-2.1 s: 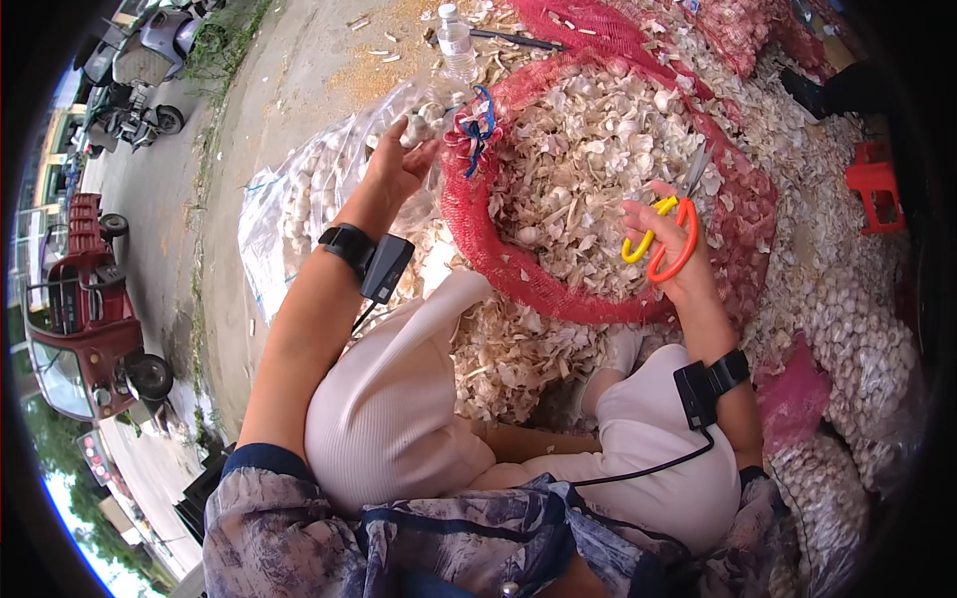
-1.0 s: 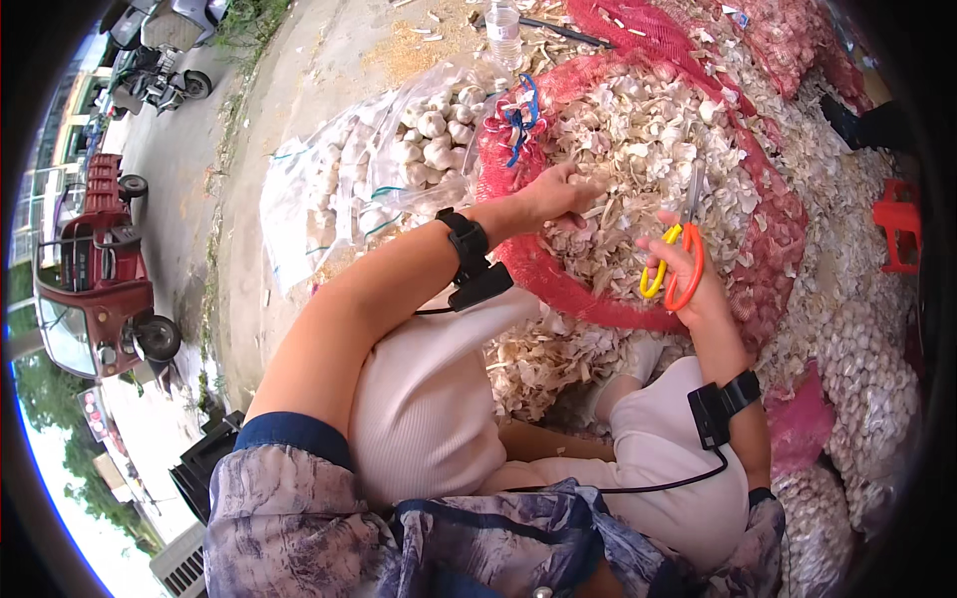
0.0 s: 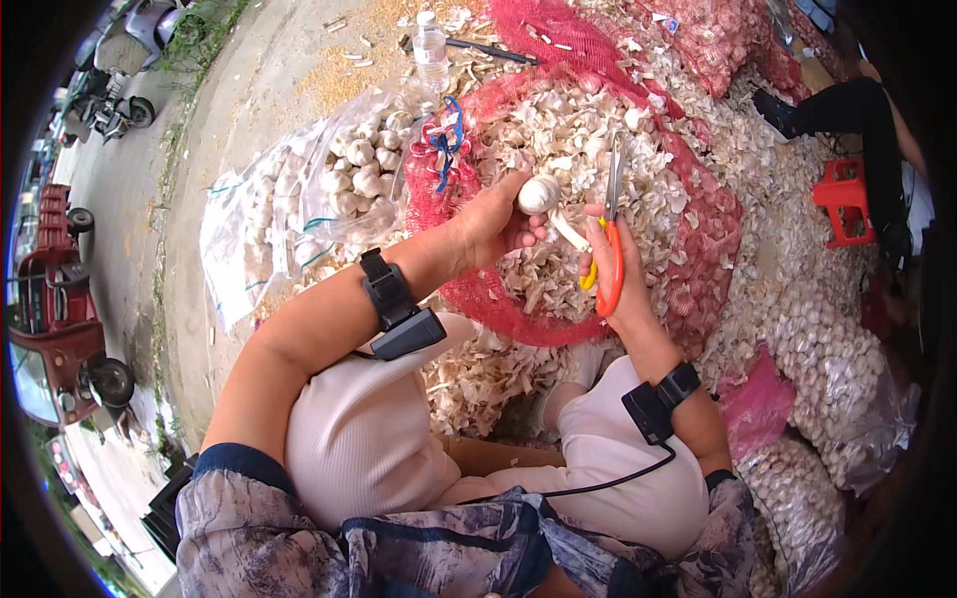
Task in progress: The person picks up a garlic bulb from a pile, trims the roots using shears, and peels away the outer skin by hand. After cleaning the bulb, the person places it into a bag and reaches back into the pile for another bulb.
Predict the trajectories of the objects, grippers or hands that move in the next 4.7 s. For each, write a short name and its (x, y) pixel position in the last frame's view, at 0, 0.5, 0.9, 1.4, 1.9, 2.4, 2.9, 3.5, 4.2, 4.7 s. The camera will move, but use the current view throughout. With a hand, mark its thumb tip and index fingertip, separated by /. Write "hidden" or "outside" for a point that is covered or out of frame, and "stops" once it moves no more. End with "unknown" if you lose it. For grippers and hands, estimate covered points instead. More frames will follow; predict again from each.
orange and yellow handled shears: (609, 239) (575, 262) (571, 261) (578, 258) (581, 250) (596, 248) (685, 190) (863, 365) (730, 271) (746, 274)
white garlic bulb: (538, 194) (516, 176) (524, 177) (544, 198) (538, 199) (551, 230) (618, 167) (859, 301) (659, 274) (677, 274)
left hand: (523, 169)/(547, 198) (502, 146)/(533, 170) (511, 158)/(538, 174) (531, 168)/(560, 206) (532, 168)/(555, 201) (546, 189)/(569, 214) (639, 181)/(636, 150) (903, 295)/(883, 205) (641, 249)/(651, 232) (660, 244)/(661, 216)
right hand: (592, 223)/(587, 212) (542, 267)/(559, 240) (542, 264)/(563, 233) (551, 256)/(567, 229) (558, 252)/(562, 242) (576, 235)/(576, 215) (657, 170)/(644, 138) (907, 322)/(887, 238) (696, 255)/(695, 206) (714, 256)/(703, 212)

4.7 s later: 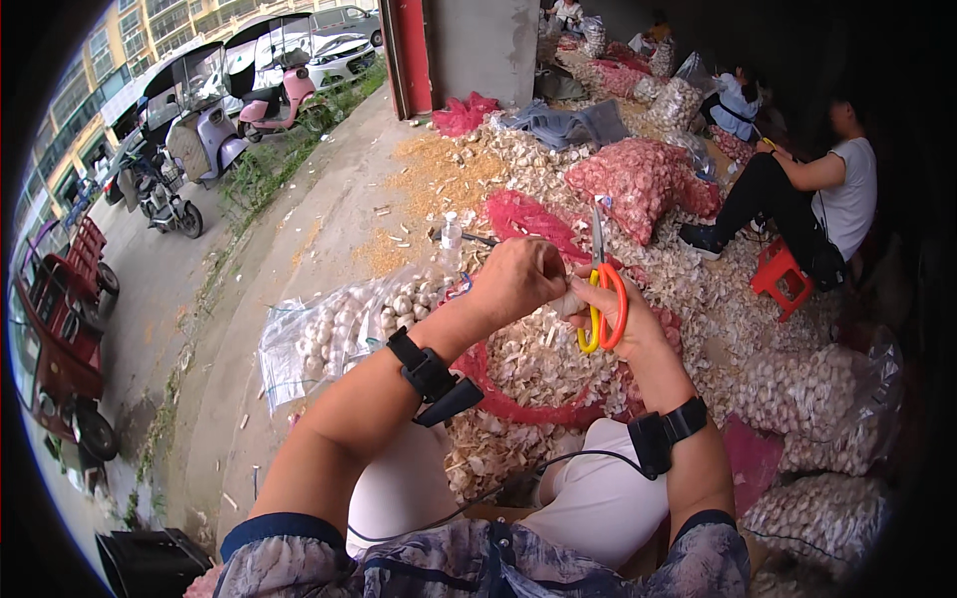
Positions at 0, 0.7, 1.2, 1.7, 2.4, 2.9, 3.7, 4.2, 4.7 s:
white garlic bulb: (567, 298) (582, 270) (585, 280) (577, 275) (573, 263) (582, 272) (568, 271) (567, 270) (559, 285)
left hand: (553, 283)/(551, 275) (545, 235)/(549, 246) (570, 248)/(578, 253) (569, 251)/(572, 254) (556, 240)/(561, 257) (554, 249)/(552, 246) (557, 266)/(550, 260) (561, 260)/(561, 252) (552, 266)/(551, 259)
right hand: (575, 282)/(576, 275) (607, 257)/(589, 260) (609, 253)/(580, 263) (597, 259)/(583, 271) (591, 259)/(574, 260) (605, 250)/(582, 264) (572, 279)/(584, 252) (578, 279)/(587, 255) (576, 289)/(578, 267)

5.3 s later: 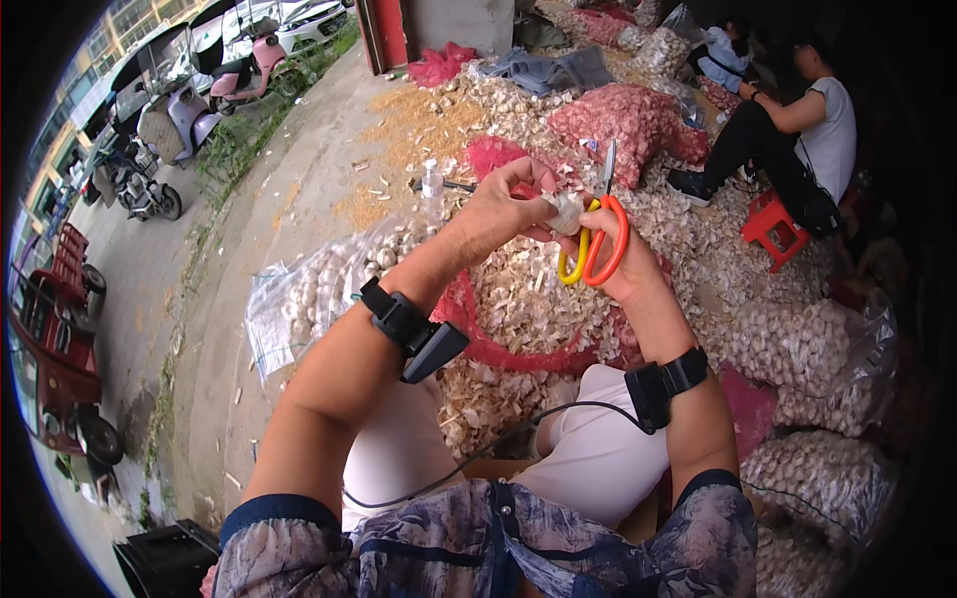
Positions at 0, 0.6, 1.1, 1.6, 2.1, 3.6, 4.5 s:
white garlic bulb: (565, 212) (576, 218) (557, 211) (568, 221) (552, 231) (560, 226) (560, 214)
left hand: (556, 212)/(558, 193) (556, 229)/(550, 223) (564, 223)/(548, 204) (556, 233)/(561, 217) (526, 219)/(540, 212) (556, 221)/(553, 218) (580, 225)/(574, 222)
right hand: (587, 211)/(579, 199) (595, 200)/(579, 205) (579, 203)/(591, 207) (586, 206)/(567, 206) (558, 241)/(565, 201) (563, 234)/(578, 181) (584, 210)/(579, 194)

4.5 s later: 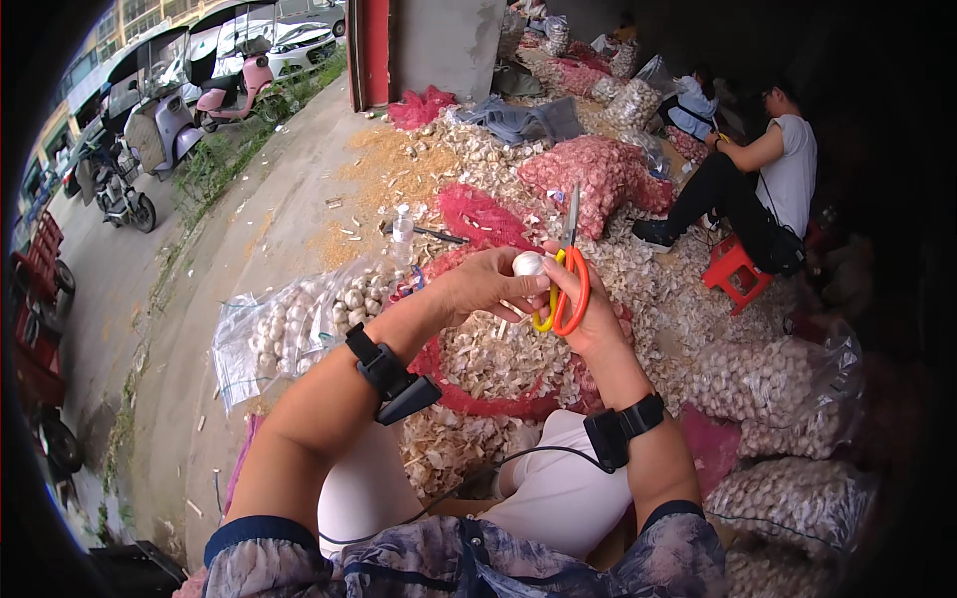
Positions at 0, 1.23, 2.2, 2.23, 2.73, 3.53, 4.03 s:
orange and yellow handled shears: (567, 274) (604, 287) (554, 260) (553, 254) (522, 300) (507, 341) (506, 334)
white garlic bulb: hidden hidden (456, 323) (456, 323) (491, 317) (479, 320) (480, 319)
left hand: (547, 279)/(542, 275) (407, 297)/(410, 298) (461, 320)/(464, 320) (465, 311)/(469, 310) (482, 316)/(482, 311) (490, 326)/(487, 319) (492, 328)/(487, 322)
right hand: (552, 264)/(547, 248) (602, 265)/(589, 263) (532, 260)/(536, 259) (527, 255)/(533, 253) (499, 311)/(509, 298) (488, 357)/(506, 336) (491, 347)/(503, 337)

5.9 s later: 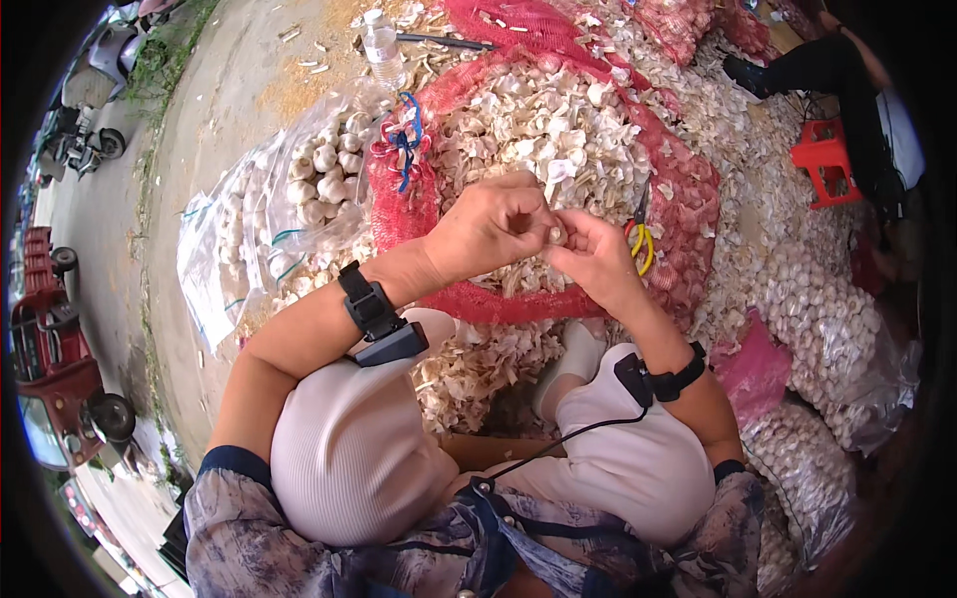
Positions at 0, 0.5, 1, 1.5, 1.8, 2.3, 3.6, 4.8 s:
white garlic bulb: (555, 233) (560, 225) (555, 237) (565, 223) (576, 225) (567, 226) (559, 241) (570, 226)
left hand: (541, 229)/(545, 219) (544, 228)/(548, 215) (543, 228)/(539, 220) (522, 202)/(517, 195) (549, 230)/(544, 223) (545, 228)/(543, 215) (548, 234)/(548, 231) (553, 237)/(551, 225)
right hand: (546, 250)/(541, 224) (558, 241)/(550, 211) (546, 254)/(539, 219) (567, 245)/(561, 202) (554, 245)/(559, 198) (548, 247)/(556, 203) (556, 257)/(555, 215) (566, 244)/(572, 201)

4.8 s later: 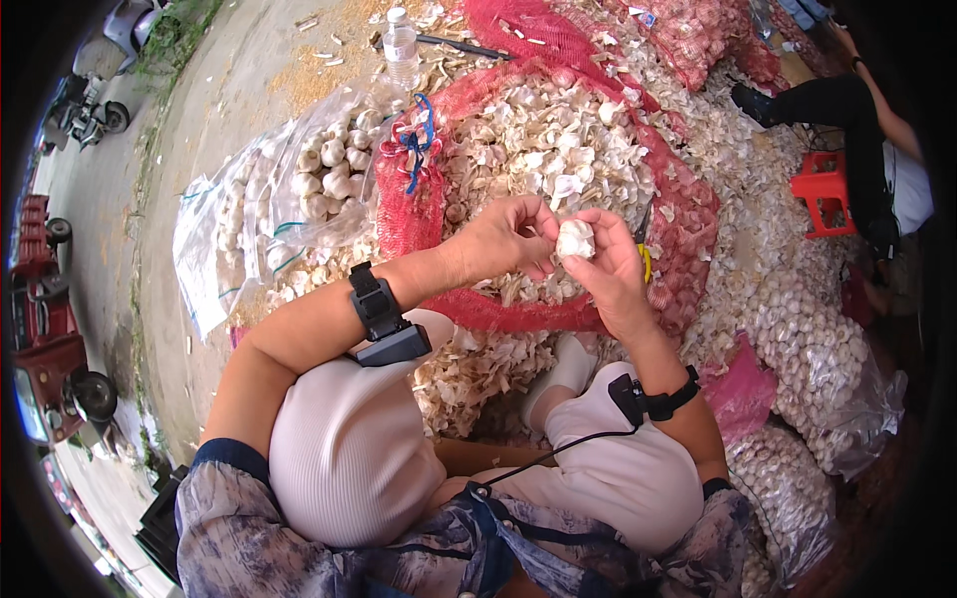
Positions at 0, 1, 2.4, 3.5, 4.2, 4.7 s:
left hand: (559, 250)/(557, 238) (561, 253)/(554, 236) (557, 252)/(549, 242) (568, 237)/(563, 247) (390, 174)/(392, 132) (443, 331)/(467, 308)
right hand: (571, 258)/(580, 217) (555, 264)/(572, 224) (553, 264)/(574, 232) (555, 265)/(568, 234) (542, 305)/(528, 272) (549, 324)/(534, 296)

